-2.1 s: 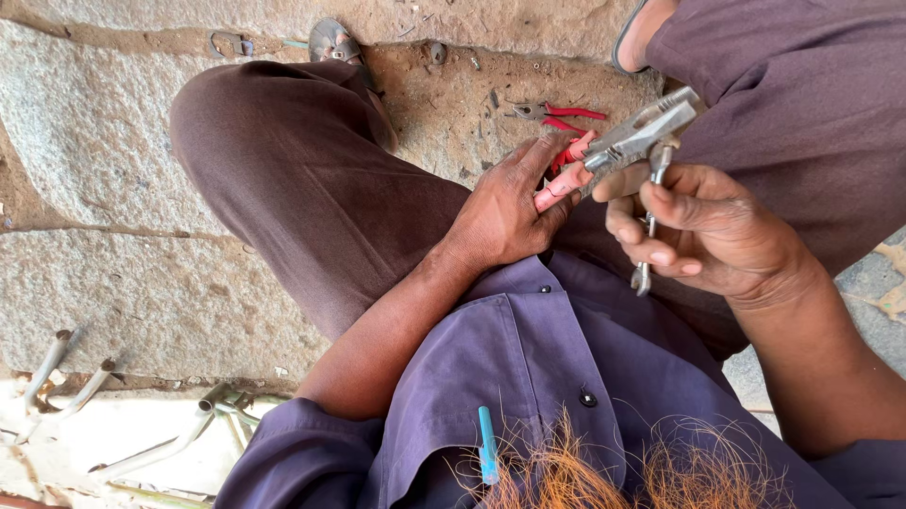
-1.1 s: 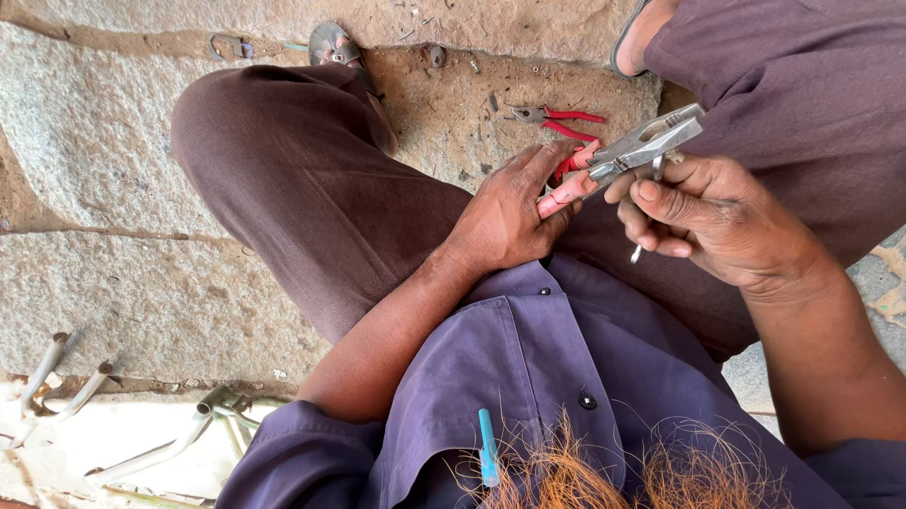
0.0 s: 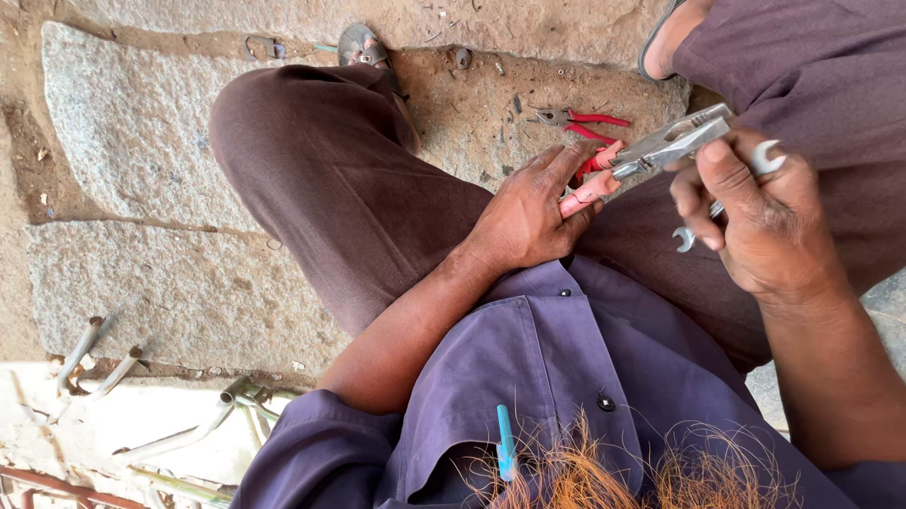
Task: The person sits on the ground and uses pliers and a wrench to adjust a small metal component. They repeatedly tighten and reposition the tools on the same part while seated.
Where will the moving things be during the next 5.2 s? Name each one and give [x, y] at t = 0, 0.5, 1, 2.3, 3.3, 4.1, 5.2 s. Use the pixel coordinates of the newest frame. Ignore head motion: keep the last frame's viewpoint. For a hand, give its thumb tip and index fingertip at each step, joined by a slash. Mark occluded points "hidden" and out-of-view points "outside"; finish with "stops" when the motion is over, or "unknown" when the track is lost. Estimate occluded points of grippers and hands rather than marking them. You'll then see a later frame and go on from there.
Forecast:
large pliers with pink-red handles: [631, 161] [629, 158] [630, 158] [626, 158] [624, 154] [623, 147] [619, 141]
small silver open-ended wrench: [726, 198] [724, 195] [713, 199] [729, 193] [738, 183] [748, 177] [756, 171]
small metal bolt with nut: [698, 151] [695, 149] hidden [692, 148] [692, 144] [691, 141] [688, 126]
left hand: [604, 202]/[606, 140] [601, 203]/[601, 142] [604, 204]/[602, 141] [602, 198]/[590, 149] [603, 194]/[590, 139] stops
right hand: [706, 147]/[694, 165] [715, 147]/[702, 154] [698, 158]/[672, 163] [721, 145]/[705, 161] [730, 136]/[712, 155] [724, 138]/[704, 142] [703, 143]/[699, 125]

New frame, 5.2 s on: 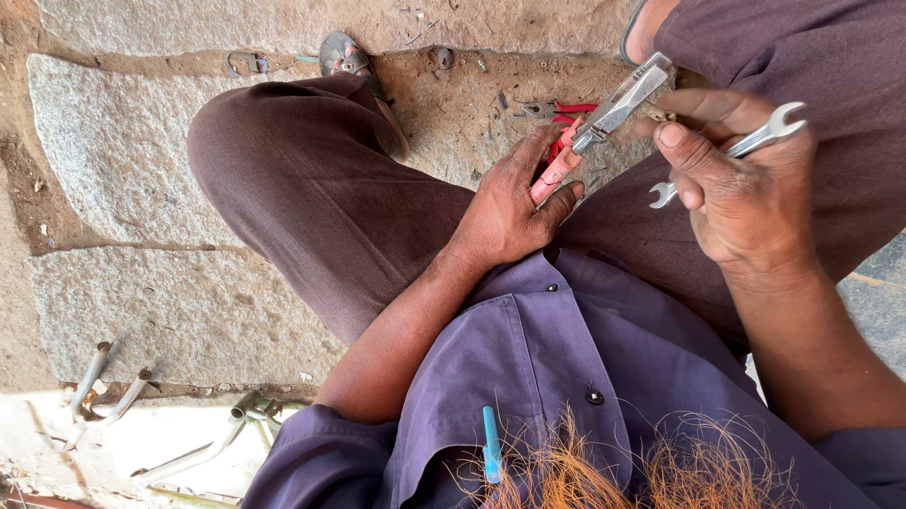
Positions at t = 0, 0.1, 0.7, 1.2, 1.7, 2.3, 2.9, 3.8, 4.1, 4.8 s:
large pliers with pink-red handles: [593, 133] [593, 132] [584, 128] [592, 135] [592, 136] [616, 127] [618, 128] [620, 134] stops
small silver open-ended wrench: [728, 157] [717, 160] [726, 149] [724, 149] [711, 161] [727, 157] [724, 167] [689, 181] [679, 185] [696, 188]
small metal bolt with nut: [658, 115] [658, 115] [660, 112] [657, 116] [657, 120] [679, 108] [684, 104] [685, 112] [685, 115] hidden
left hand: [579, 194]/[563, 127] [580, 192]/[564, 126] [581, 195]/[566, 126] [581, 192]/[568, 124] [578, 192]/[562, 125] [588, 196]/[585, 142] [596, 195]/[582, 129] stops
right hand: [673, 131]/[668, 113] [670, 131]/[660, 118] [679, 123]/[672, 112] [675, 128]/[669, 114] [681, 119]/[659, 134] [676, 128]/[672, 157] [682, 123]/[667, 137] [699, 129]/[676, 155] [701, 129]/[680, 146] [681, 132]/[671, 139]

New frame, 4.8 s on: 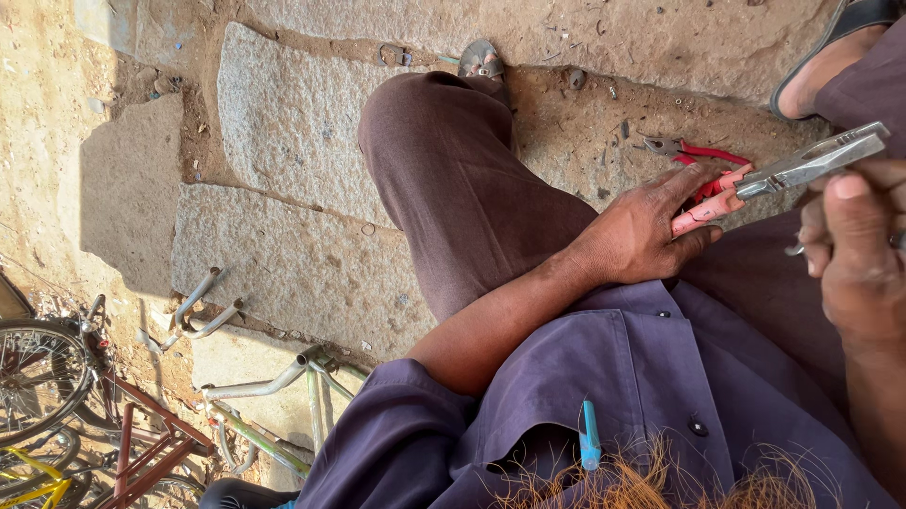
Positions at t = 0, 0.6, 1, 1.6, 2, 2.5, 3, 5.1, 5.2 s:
large pliers with pink-red handles: [762, 182] [760, 184] [759, 185] [759, 188] [754, 189] [738, 192] [767, 188] hidden [735, 209]
small silver open-ended wrench: [842, 246] [843, 242] [841, 246] [849, 247] [847, 243] [859, 251] [823, 251] hidden hidden
right hand: [843, 185]/[821, 193] [857, 178]/[818, 233] [842, 190]/[818, 200] [853, 192]/[822, 237] [848, 180]/[823, 195] [831, 181]/[813, 193] [829, 187]/[812, 208] [558, 168]/[565, 166] [575, 159]/[582, 154]

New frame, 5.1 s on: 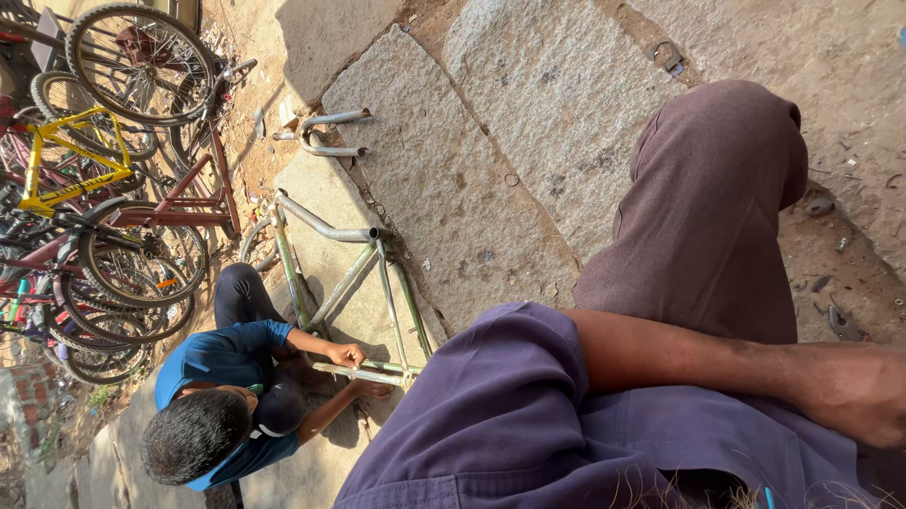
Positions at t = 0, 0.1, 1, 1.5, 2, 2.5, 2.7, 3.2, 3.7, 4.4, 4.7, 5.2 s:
right hand: [841, 255]/[840, 258] [867, 259]/[867, 260] outside outside outside outside outside outside outside outside outside outside

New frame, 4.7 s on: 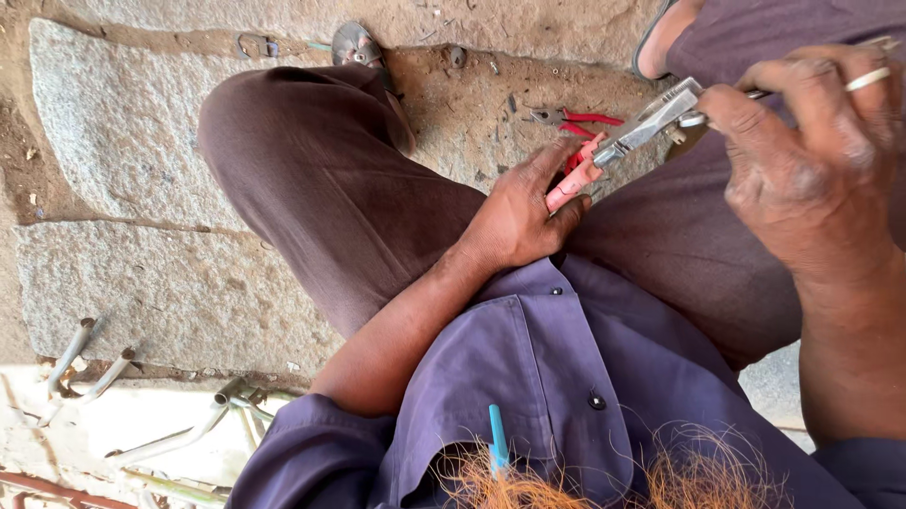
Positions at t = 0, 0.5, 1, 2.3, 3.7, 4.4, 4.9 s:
small silver open-ended wrench: [772, 91] [640, 210] [746, 103] [648, 198] [728, 110] [688, 177] [703, 187]
small metal bolt with nut: [677, 134] [681, 155] [675, 135] [679, 136] [676, 130] [670, 120] hidden
right hand: [723, 109]/[714, 109] [640, 170]/[623, 176] [697, 127]/[706, 115] [643, 168]/[622, 174] [687, 126]/[687, 117] [681, 131]/[663, 150] [675, 125]/[683, 131]

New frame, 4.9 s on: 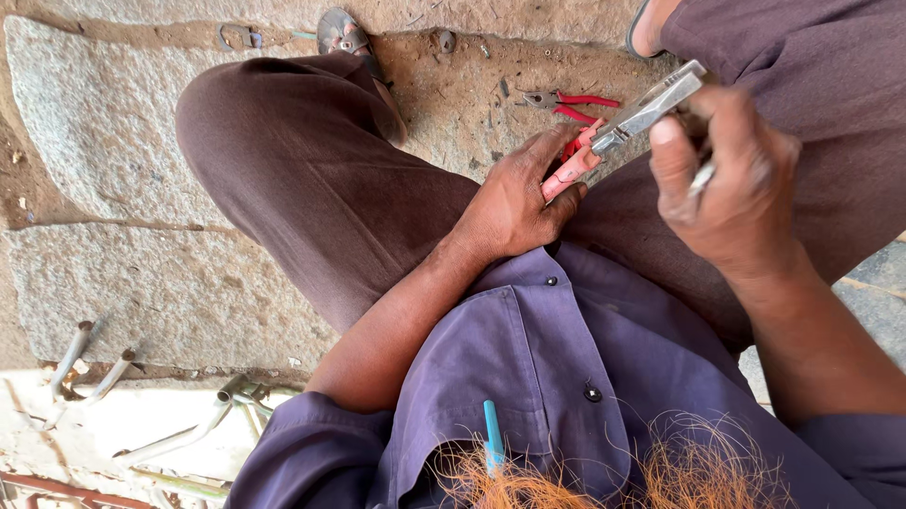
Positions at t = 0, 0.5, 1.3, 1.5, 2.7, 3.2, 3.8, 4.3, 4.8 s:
large pliers with pink-red handles: [610, 137] [613, 140] [614, 140] [617, 141] [617, 147] [622, 158] [610, 139] stops
small silver open-ended wrench: [702, 177] [705, 173] [724, 168] [707, 180] [724, 177] [754, 160] [670, 193] [658, 189] [673, 170]
right hand: [673, 113]/[681, 119] [683, 119]/[665, 127] [686, 125]/[686, 120] [702, 109]/[670, 128] [673, 141]/[668, 158] [688, 153]/[700, 173] [673, 169]/[644, 181] [665, 170]/[642, 178] [642, 143]/[643, 134]

